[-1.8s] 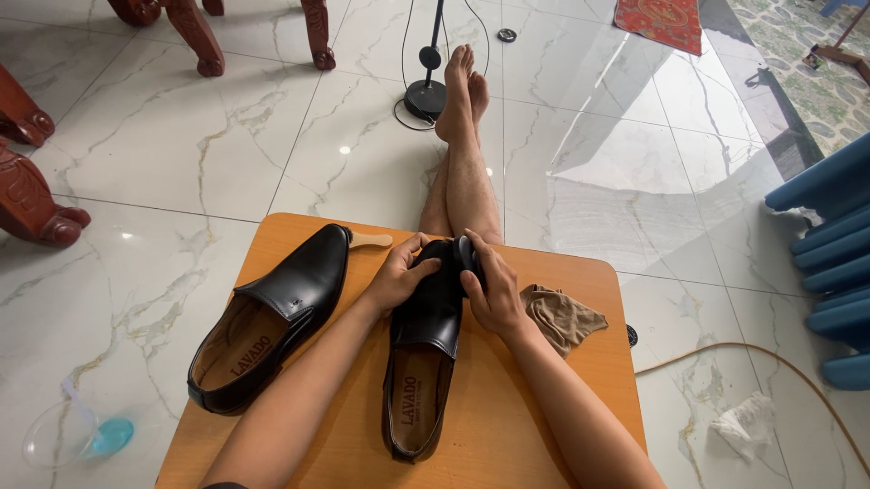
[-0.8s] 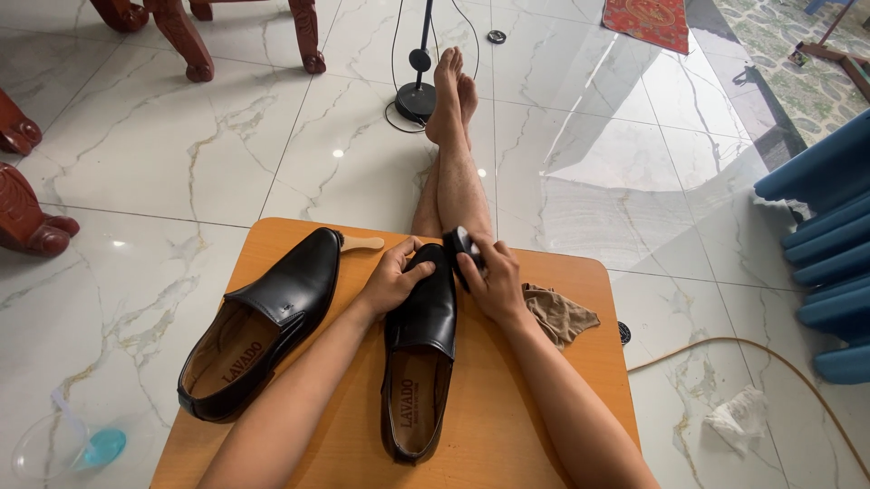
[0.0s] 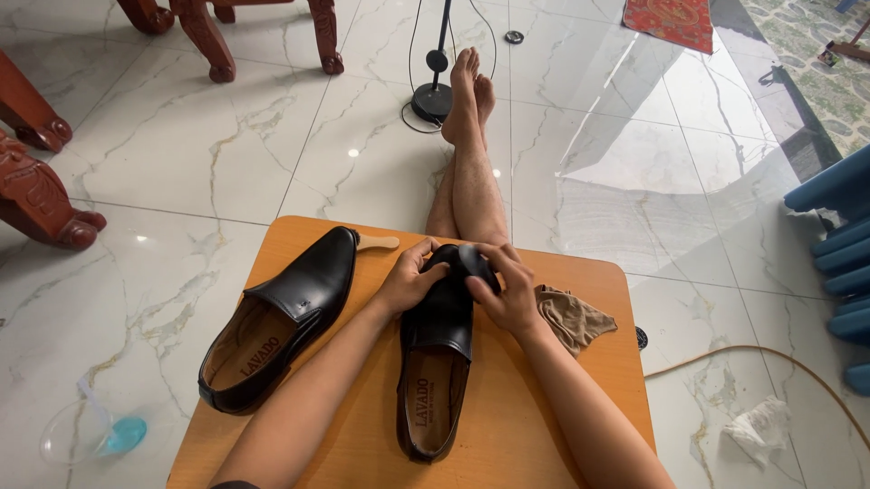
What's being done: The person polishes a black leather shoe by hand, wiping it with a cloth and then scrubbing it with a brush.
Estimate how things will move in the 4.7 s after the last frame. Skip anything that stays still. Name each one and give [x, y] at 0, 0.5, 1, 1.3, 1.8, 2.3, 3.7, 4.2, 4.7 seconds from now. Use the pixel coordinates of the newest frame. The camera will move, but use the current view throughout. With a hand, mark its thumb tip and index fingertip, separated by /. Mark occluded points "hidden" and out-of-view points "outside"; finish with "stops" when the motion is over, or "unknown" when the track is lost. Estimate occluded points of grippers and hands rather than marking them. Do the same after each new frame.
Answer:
left hand: [453, 263]/[444, 263] [455, 265]/[446, 265] [452, 263]/[445, 262] [448, 263]/[442, 258] [441, 253]/[434, 248] [441, 248]/[434, 248] [443, 250]/[437, 252] stops

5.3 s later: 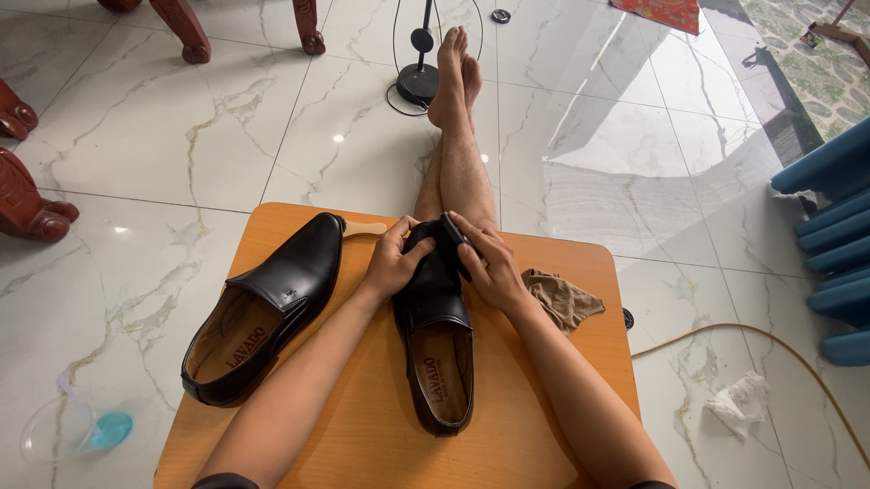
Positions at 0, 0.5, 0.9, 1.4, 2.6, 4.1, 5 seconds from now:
right hand: [458, 249]/[447, 213] [468, 239]/[455, 211] [454, 253]/[456, 220] [453, 254]/[458, 235] [458, 247]/[461, 229] stops

